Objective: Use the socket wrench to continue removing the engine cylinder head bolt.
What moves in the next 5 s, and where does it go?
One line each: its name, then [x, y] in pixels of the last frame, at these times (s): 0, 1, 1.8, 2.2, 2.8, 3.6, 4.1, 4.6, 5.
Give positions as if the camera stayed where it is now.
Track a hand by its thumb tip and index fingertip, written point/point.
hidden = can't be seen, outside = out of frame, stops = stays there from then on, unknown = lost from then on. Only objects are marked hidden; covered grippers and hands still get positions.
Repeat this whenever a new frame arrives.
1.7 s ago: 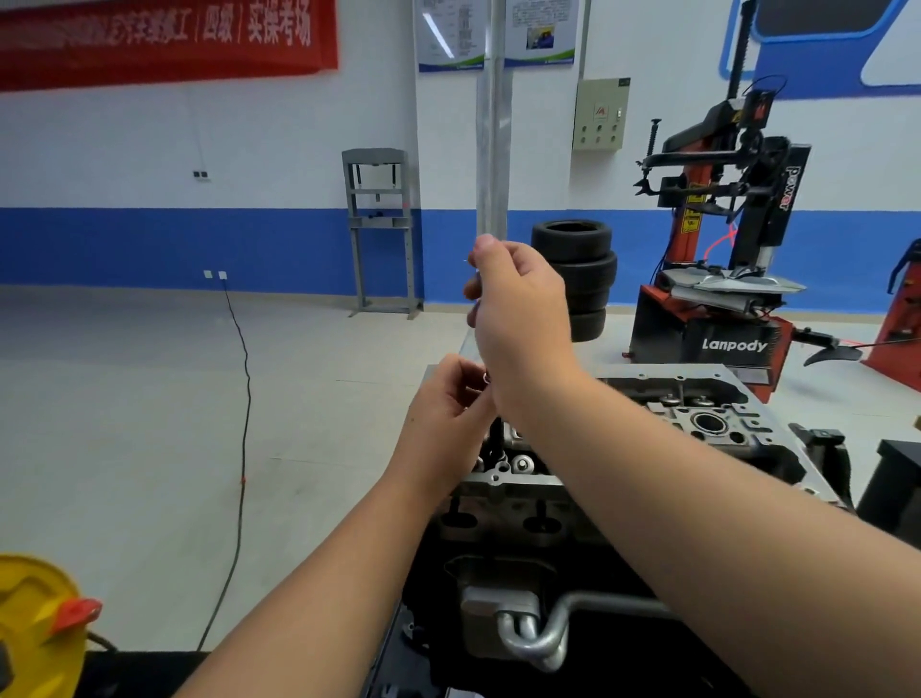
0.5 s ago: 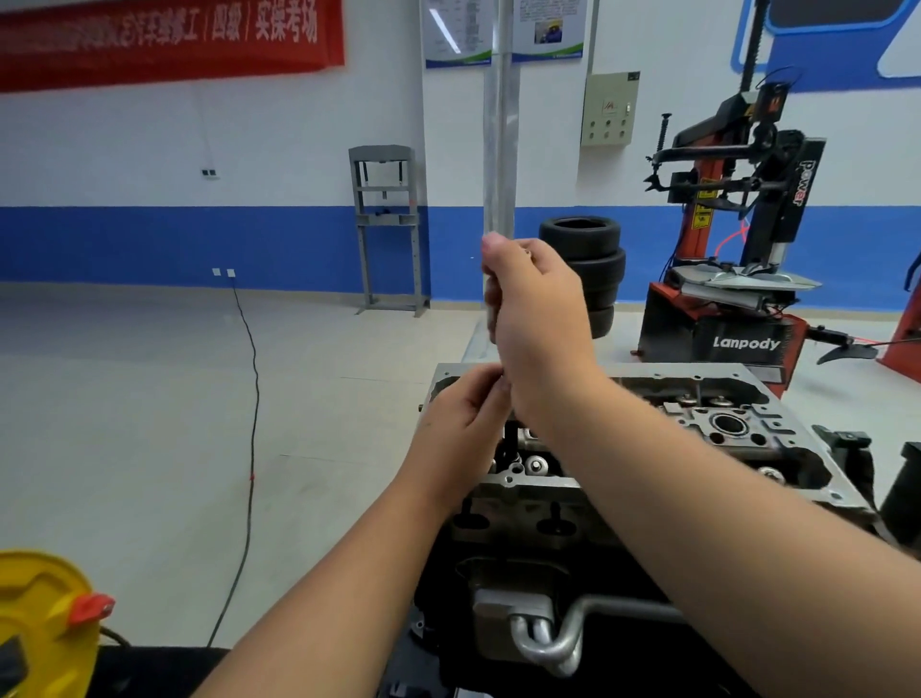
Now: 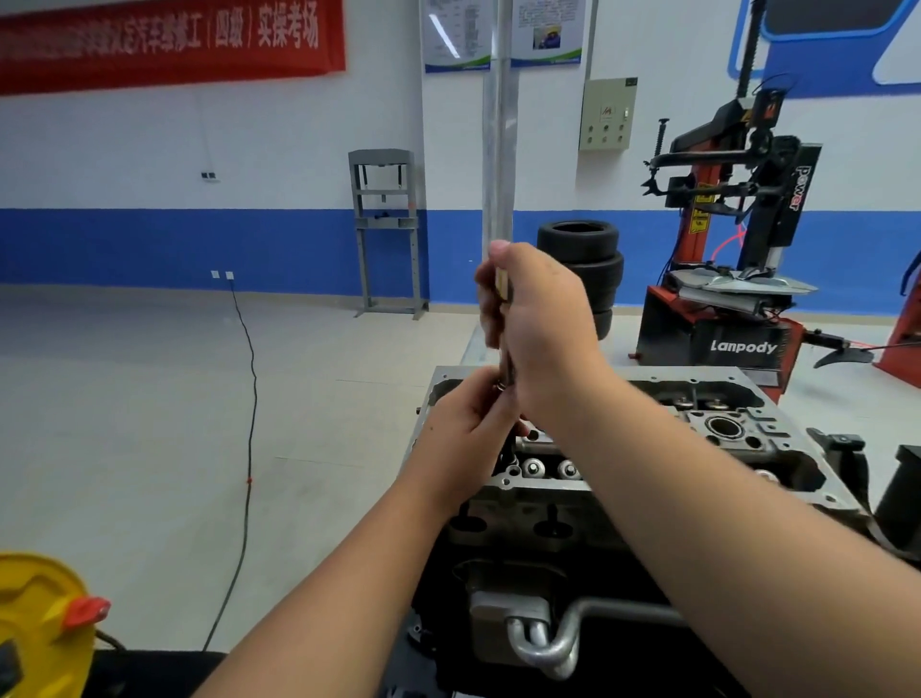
left hand: [520, 382]/[538, 394] [513, 374]/[536, 385] [529, 383]/[515, 381] [514, 367]/[522, 379] [505, 362]/[528, 367] [498, 370]/[527, 389] [506, 371]/[528, 370] [508, 370]/[528, 388] [519, 379]/[516, 389]
right hand: [493, 255]/[480, 289] [495, 252]/[497, 293] [486, 264]/[483, 285] [491, 318]/[488, 324] [509, 345]/[501, 365] [471, 245]/[481, 286] [477, 234]/[503, 266] [449, 241]/[483, 280] [475, 248]/[482, 286]

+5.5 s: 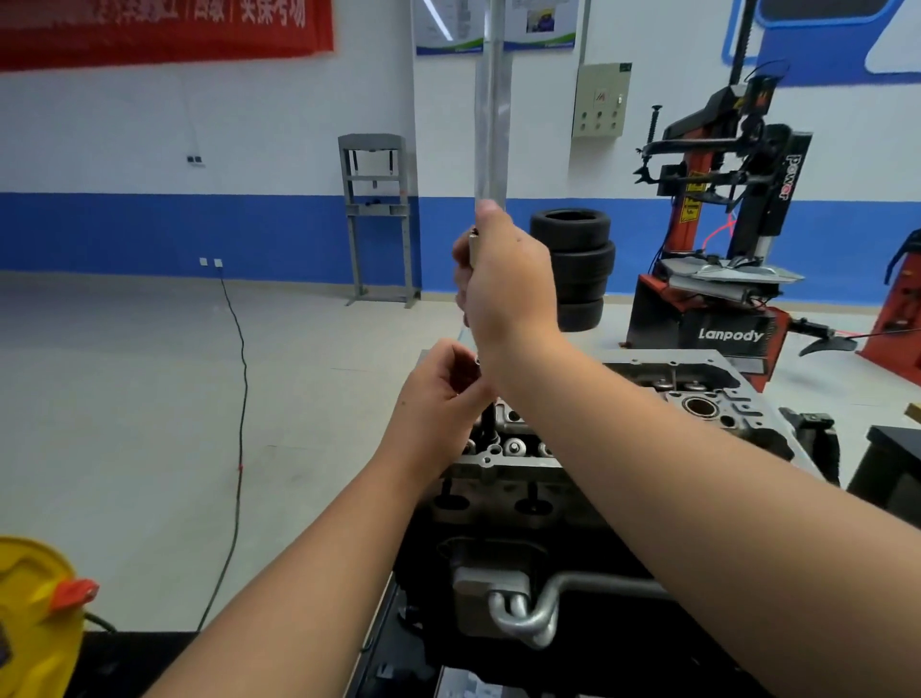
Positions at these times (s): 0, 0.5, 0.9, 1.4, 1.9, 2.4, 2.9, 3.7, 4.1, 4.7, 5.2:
left hand: [505, 371]/[487, 375] [480, 355]/[507, 349] [505, 356]/[488, 362] [500, 356]/[500, 363] [496, 360]/[500, 361] [500, 355]/[518, 363] [496, 351]/[514, 374] [506, 361]/[488, 375] [485, 342]/[511, 354] [491, 350]/[514, 367] [486, 346]/[509, 363]
right hand: [473, 210]/[461, 265] [465, 216]/[474, 244] [479, 204]/[447, 258] [473, 207]/[466, 263] [466, 200]/[465, 250] [475, 214]/[465, 262] [473, 219]/[485, 262] [470, 223]/[464, 250] [467, 218]/[480, 253] [444, 218]/[468, 263] [461, 203]/[469, 258]

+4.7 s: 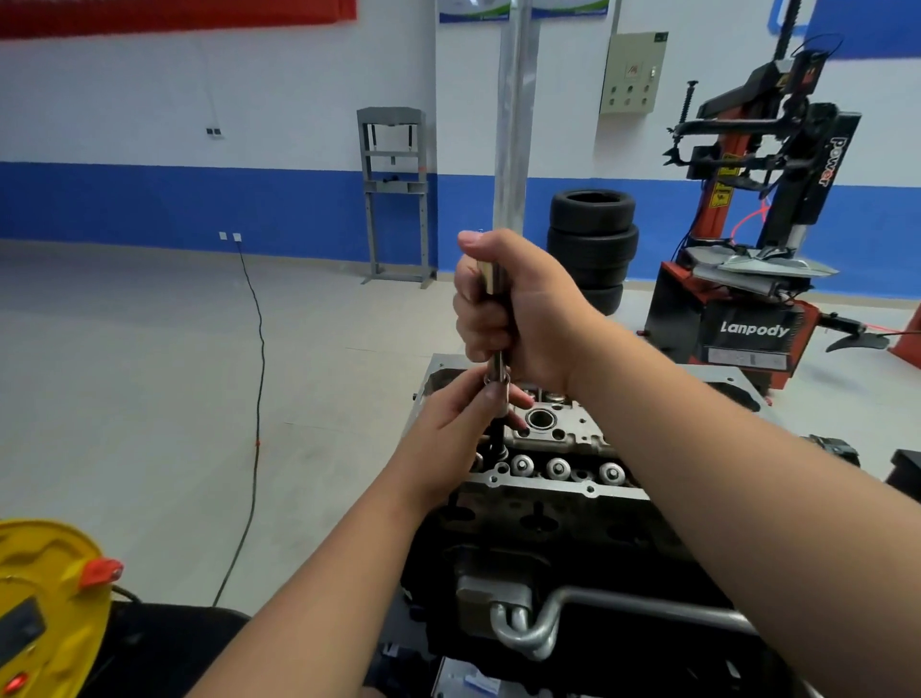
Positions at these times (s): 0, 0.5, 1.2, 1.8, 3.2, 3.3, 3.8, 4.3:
left hand: [502, 373]/[525, 389] [497, 370]/[520, 384] [513, 375]/[504, 379] [519, 386]/[506, 387] [515, 388]/[506, 385] [514, 385]/[511, 383] [514, 381]/[507, 396] [516, 369]/[502, 383]
right hand: [458, 242]/[481, 291] [476, 226]/[482, 286] [485, 223]/[470, 276] [484, 232]/[448, 277] [487, 232]/[473, 283] [493, 226]/[467, 291] [479, 242]/[464, 276] [496, 223]/[469, 266]

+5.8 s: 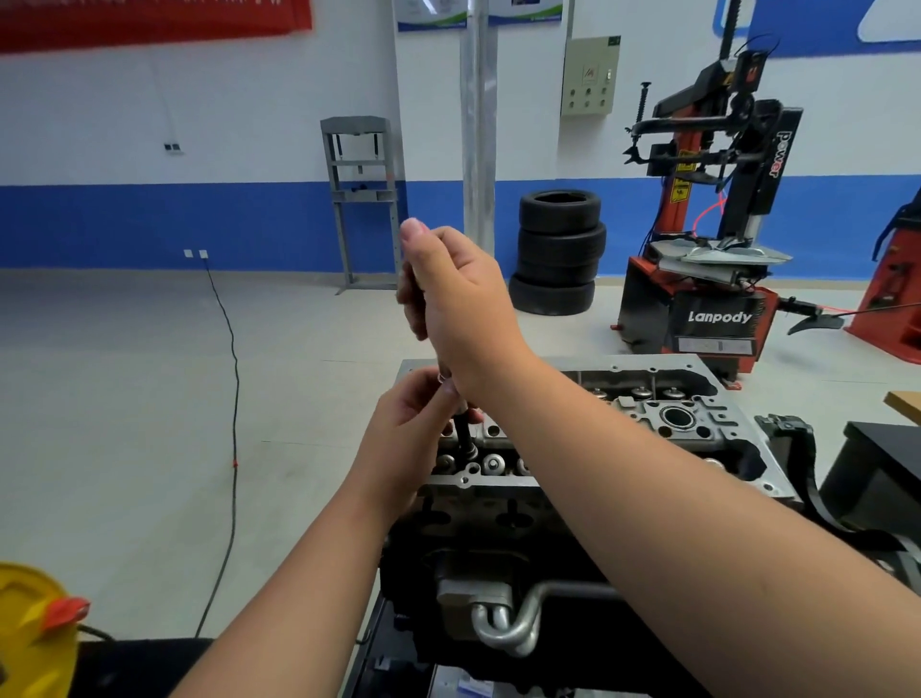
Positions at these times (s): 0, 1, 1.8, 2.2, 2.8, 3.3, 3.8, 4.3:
chrome socket extension bar with black bit: [443, 367] [450, 368] [460, 353] [464, 352] [459, 355] [459, 355] [448, 353] [461, 349]
left hand: [465, 375]/[476, 387] [468, 377]/[486, 381] [472, 377]/[484, 386] [454, 363]/[483, 382] [453, 370]/[480, 372] [453, 368]/[481, 373] [452, 368]/[473, 373] [463, 369]/[482, 368]
right hand: [407, 224]/[409, 277] [418, 223]/[430, 270] [463, 212]/[415, 278] [456, 225]/[424, 274] [442, 206]/[431, 278] [443, 221]/[423, 269] [425, 218]/[402, 270] [463, 205]/[425, 260]

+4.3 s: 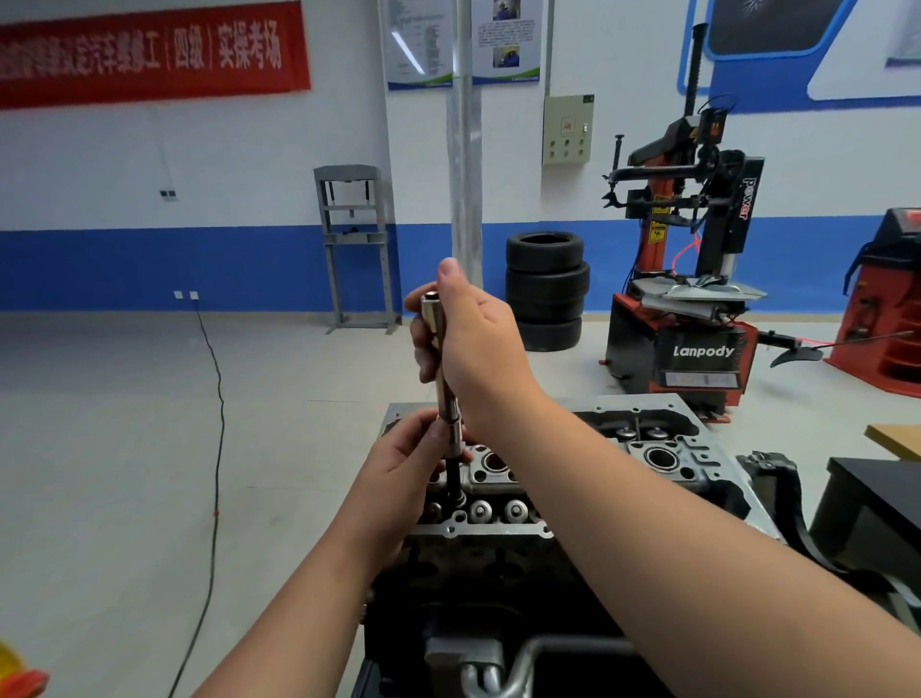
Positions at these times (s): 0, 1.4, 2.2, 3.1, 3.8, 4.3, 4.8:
left hand: [447, 415]/[467, 413] [444, 414]/[470, 422] [456, 422]/[454, 422] [443, 417]/[473, 415] [442, 418]/[476, 440] [455, 423]/[455, 425] [445, 415]/[470, 436]
right hand: [444, 260]/[408, 312] [437, 272]/[410, 315] [426, 279]/[423, 314] [415, 281]/[439, 334] [381, 292]/[416, 330] [403, 290]/[395, 340] [399, 296]/[424, 327]

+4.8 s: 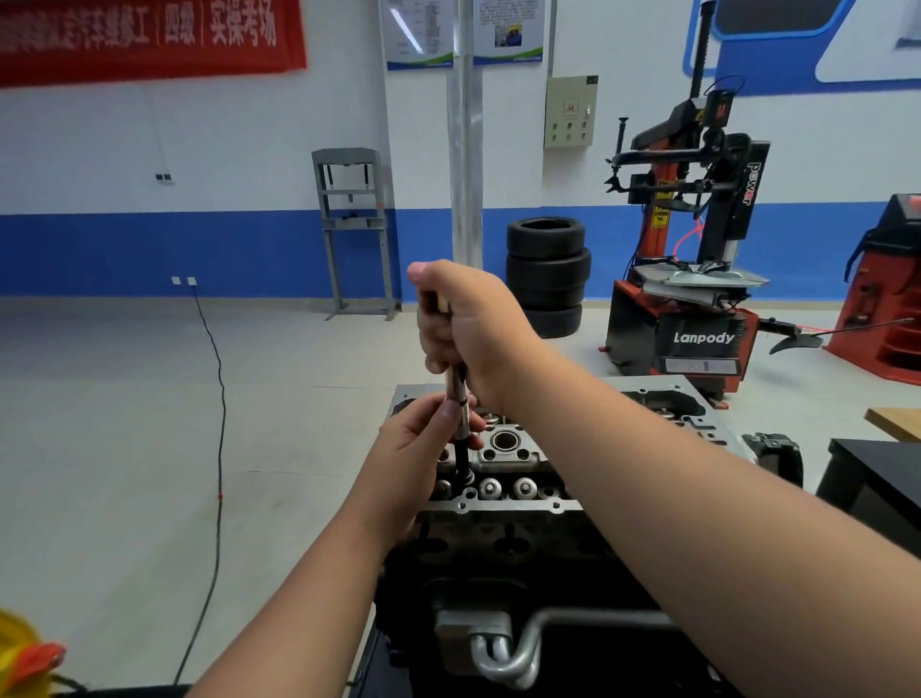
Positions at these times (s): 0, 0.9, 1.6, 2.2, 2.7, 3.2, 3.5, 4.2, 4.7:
left hand: [457, 393]/[482, 415] [445, 397]/[469, 398] [453, 394]/[476, 413] [448, 393]/[478, 411] [450, 393]/[481, 411] [452, 396]/[479, 403] [467, 409]/[460, 412] [451, 397]/[477, 399] [450, 396]/[475, 395]
right hand: [413, 273]/[438, 304] [400, 264]/[418, 310] [409, 269]/[422, 318] [406, 274]/[430, 304] [417, 263]/[430, 311] [412, 264]/[426, 311] [421, 266]/[402, 318] [422, 254]/[426, 315] [424, 262]/[431, 306]

